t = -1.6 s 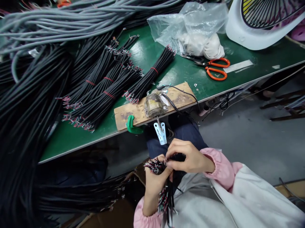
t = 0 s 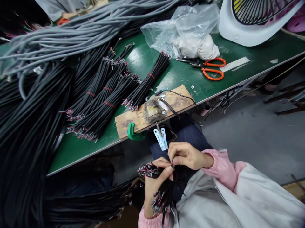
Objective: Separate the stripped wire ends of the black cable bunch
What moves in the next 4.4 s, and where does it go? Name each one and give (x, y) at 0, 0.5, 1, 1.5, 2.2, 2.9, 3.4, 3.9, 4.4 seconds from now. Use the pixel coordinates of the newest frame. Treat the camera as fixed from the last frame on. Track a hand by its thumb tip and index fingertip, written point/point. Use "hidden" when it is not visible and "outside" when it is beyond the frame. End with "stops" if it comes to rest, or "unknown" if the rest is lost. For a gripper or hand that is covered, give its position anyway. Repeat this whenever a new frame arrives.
black cable bunch with stripped ends: (164, 186) (158, 180) (161, 174) (162, 178) (168, 189) (170, 185) (170, 185) stops
left hand: (172, 165)/(172, 168) (166, 161)/(164, 162) (167, 153)/(164, 157) (167, 157)/(164, 159) (171, 163)/(169, 167) (172, 166)/(165, 173) (174, 166)/(168, 173) (172, 162)/(168, 167) (172, 162)/(167, 169)
right hand: (172, 163)/(173, 164) (156, 131)/(157, 142) (163, 128)/(156, 144) (171, 136)/(169, 143) (168, 160)/(168, 162) (176, 157)/(171, 156) (174, 159)/(173, 161) (175, 170)/(171, 168) (176, 162)/(175, 158)

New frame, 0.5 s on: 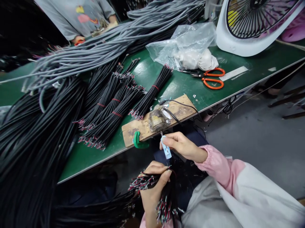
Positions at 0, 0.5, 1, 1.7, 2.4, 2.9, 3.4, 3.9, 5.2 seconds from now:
black cable bunch with stripped ends: (163, 190) (165, 183) (166, 188) (172, 199) (174, 195) (175, 195) (173, 193) stops
left hand: (170, 169)/(169, 171) (171, 161)/(168, 165) (171, 165)/(168, 168) (175, 172)/(173, 175) (176, 175)/(169, 182) (178, 174)/(172, 182) (176, 170)/(172, 176) (176, 171)/(172, 178) (176, 171)/(175, 178)
right hand: (160, 140)/(161, 150) (166, 137)/(160, 152) (175, 144)/(172, 151) (172, 169)/(172, 170) (180, 165)/(175, 165) (178, 167)/(177, 169) (179, 179)/(175, 177) (180, 171)/(179, 167) (174, 168)/(171, 168)

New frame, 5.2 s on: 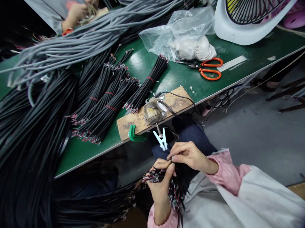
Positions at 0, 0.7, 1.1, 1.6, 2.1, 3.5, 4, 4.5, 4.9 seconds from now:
black cable bunch with stripped ends: (170, 183) (164, 177) (160, 173) (163, 171) (168, 182) (165, 180) (161, 173) (162, 173) (168, 178)
left hand: (173, 162)/(172, 169) (169, 159)/(169, 163) (164, 156)/(164, 160) (167, 155)/(165, 159) (171, 161)/(172, 172) (170, 163)/(169, 165) (164, 155)/(162, 157) (164, 156)/(164, 159) (171, 159)/(170, 167)
right hand: (171, 159)/(167, 159) (167, 139)/(167, 145) (161, 128)/(154, 141) (167, 126)/(159, 142) (175, 162)/(172, 160) (170, 153)/(170, 156) (160, 128)/(156, 140) (169, 124)/(162, 142) (170, 155)/(171, 154)

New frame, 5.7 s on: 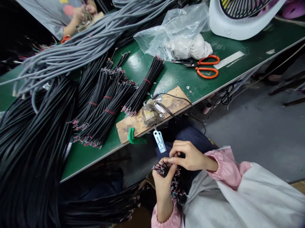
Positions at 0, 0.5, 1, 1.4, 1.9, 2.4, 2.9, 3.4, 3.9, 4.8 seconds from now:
black cable bunch with stripped ends: (173, 181) (171, 184) (172, 183) (172, 182) (171, 179) (171, 179) (172, 181) (167, 186) (165, 181) (160, 176)
left hand: (176, 161)/(172, 163) (173, 164)/(173, 169) (170, 163)/(168, 166) (173, 162)/(172, 165) (171, 160)/(172, 165) (173, 161)/(173, 165) (173, 162)/(173, 171) (167, 165)/(171, 171) (169, 160)/(171, 168) (165, 157)/(163, 160)
right hand: (168, 162)/(171, 162) (171, 158)/(171, 163) (170, 161)/(172, 159) (170, 160)/(172, 161) (171, 156)/(172, 160) (169, 158)/(170, 159) (169, 158)/(170, 162) (169, 158)/(168, 158) (168, 157)/(171, 160) (158, 131)/(156, 144)

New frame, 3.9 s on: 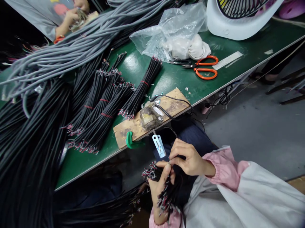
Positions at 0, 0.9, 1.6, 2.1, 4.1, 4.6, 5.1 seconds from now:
black cable bunch with stripped ends: (166, 187) (160, 182) (162, 185) (169, 195) (164, 193) (163, 195) (159, 195)
left hand: (169, 165)/(171, 173) (165, 161)/(163, 165) (167, 164)/(167, 168) (177, 174)/(176, 179) (167, 171)/(167, 173) (168, 173)/(169, 176) (164, 172)/(167, 173)
right hand: (168, 162)/(171, 165) (158, 136)/(155, 149) (168, 141)/(166, 150) (175, 174)/(182, 175) unknown

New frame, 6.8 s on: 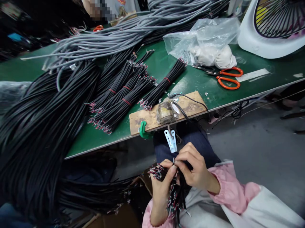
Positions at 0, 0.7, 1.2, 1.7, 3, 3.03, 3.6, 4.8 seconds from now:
black cable bunch with stripped ends: (172, 187) (170, 181) (164, 182) (165, 174) (170, 191) (170, 191) (172, 190) (170, 184)
left hand: (175, 165)/(174, 172) (173, 160)/(175, 167) (172, 162)/(172, 164) (174, 154)/(174, 162) (175, 169)/(174, 176) (175, 169)/(174, 177) (176, 168)/(175, 177) (173, 163)/(175, 173)
right hand: (178, 161)/(176, 165) (178, 159)/(176, 162) (166, 133)/(167, 142) (176, 127)/(168, 145) (177, 163)/(179, 166) (177, 163)/(179, 166) (177, 162)/(174, 163) (174, 159)/(177, 163)

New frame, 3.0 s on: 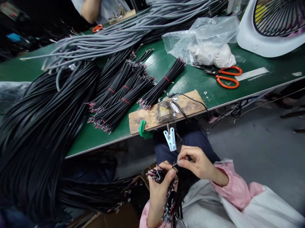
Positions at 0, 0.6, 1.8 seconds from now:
black cable bunch with stripped ends: (170, 189) (172, 188) (169, 182)
left hand: (174, 168)/(173, 175) (175, 167)/(174, 175) (172, 162)/(174, 172)

